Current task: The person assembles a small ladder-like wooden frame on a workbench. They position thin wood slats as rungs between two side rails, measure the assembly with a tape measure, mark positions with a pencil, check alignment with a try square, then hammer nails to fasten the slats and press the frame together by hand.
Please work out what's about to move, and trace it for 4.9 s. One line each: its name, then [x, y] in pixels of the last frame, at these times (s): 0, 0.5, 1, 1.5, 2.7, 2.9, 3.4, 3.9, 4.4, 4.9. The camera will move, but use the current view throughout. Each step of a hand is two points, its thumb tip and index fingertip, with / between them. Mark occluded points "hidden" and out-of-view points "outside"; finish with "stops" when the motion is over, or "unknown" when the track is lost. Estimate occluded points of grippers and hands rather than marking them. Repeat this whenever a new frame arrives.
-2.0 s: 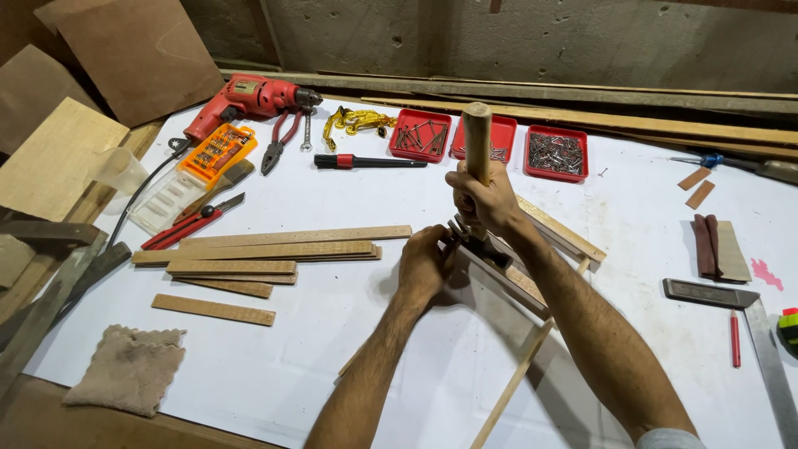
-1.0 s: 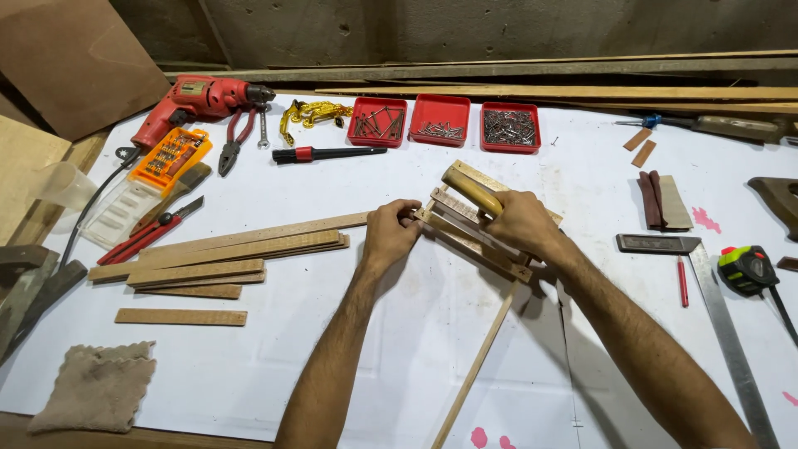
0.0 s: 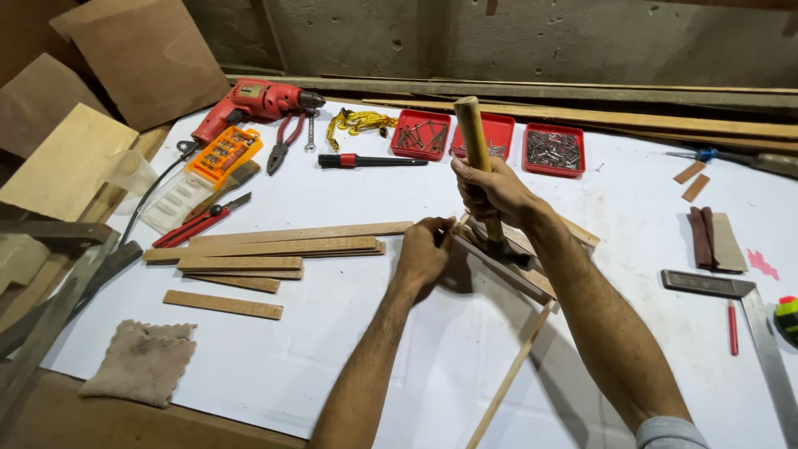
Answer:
claw hammer with wooden handle: [484, 187] [460, 183] [470, 174] [453, 181] [475, 194] [505, 219] [588, 286] [602, 288] [633, 295] [628, 296]
ladder-like wooden frame: [505, 267] [499, 269] [504, 268] [497, 268] [505, 269] [503, 265] [521, 261] [530, 258] stops
left hand: [450, 232]/[452, 222] [462, 239]/[454, 226] [459, 237]/[452, 220] [453, 244]/[453, 225] [448, 251]/[457, 231] [453, 249]/[458, 228] [479, 261]/[473, 241] [479, 250]/[474, 229] [479, 249]/[470, 224] [478, 247]/[469, 222]
right hand: [455, 164]/[469, 186] [426, 169]/[445, 187] [440, 166]/[458, 184] [419, 172]/[442, 188] [438, 192]/[456, 204] [476, 236]/[492, 229] [554, 284]/[555, 281] [563, 277]/[572, 260] [594, 291]/[608, 295] [589, 285]/[602, 294]

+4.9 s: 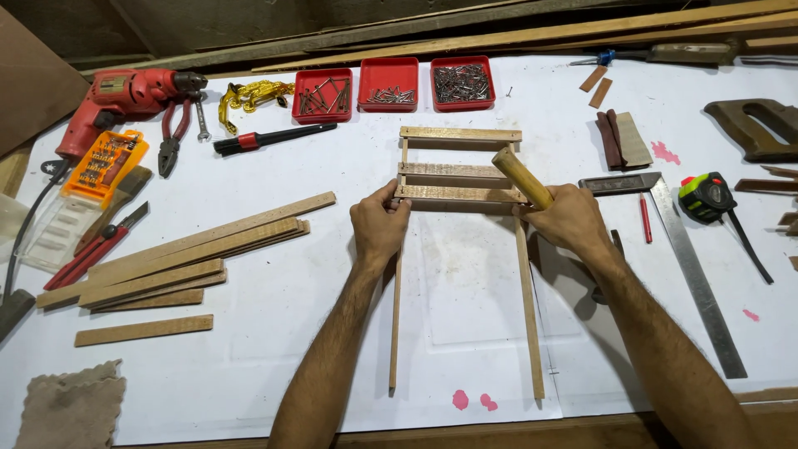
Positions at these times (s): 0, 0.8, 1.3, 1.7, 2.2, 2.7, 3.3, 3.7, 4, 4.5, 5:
claw hammer with wooden handle: [554, 212] [552, 196] [552, 196] [551, 190] [569, 186] [566, 213] [562, 198] stops
ladder-like wooden frame: [460, 195] [460, 186] [461, 184] [461, 182] [465, 188] [456, 212] [428, 246] stops
left hand: [406, 201]/[392, 178] [409, 199]/[395, 176] [410, 199]/[396, 175] [409, 199]/[395, 176] [408, 203]/[396, 180] [398, 203]/[395, 181] [398, 204]/[405, 181] [392, 196]/[398, 179] stops
right hand: [518, 211]/[532, 216] [524, 197]/[537, 202] [522, 195]/[533, 198] [526, 190]/[536, 189] [535, 166]/[566, 166] [514, 183]/[513, 177] [436, 181]/[434, 173] [403, 175]/[401, 172] [405, 179]/[404, 177] [407, 181]/[406, 178] [411, 171]/[405, 171]

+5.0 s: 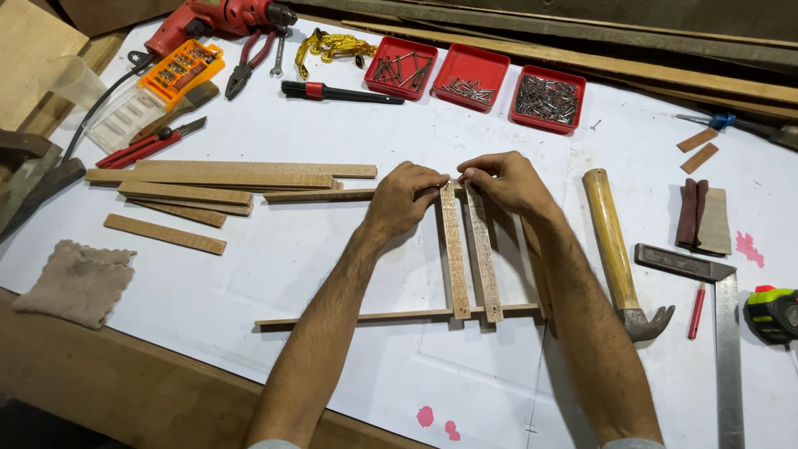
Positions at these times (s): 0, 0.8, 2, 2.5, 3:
left hand: [438, 192]/[447, 180] [442, 191]/[450, 181] [438, 192]/[448, 185] [448, 204]/[445, 189] [449, 205]/[446, 184]
right hand: [468, 172]/[462, 170] [462, 182]/[457, 176] [464, 180]/[457, 175] [481, 155]/[467, 159] [465, 180]/[463, 171]

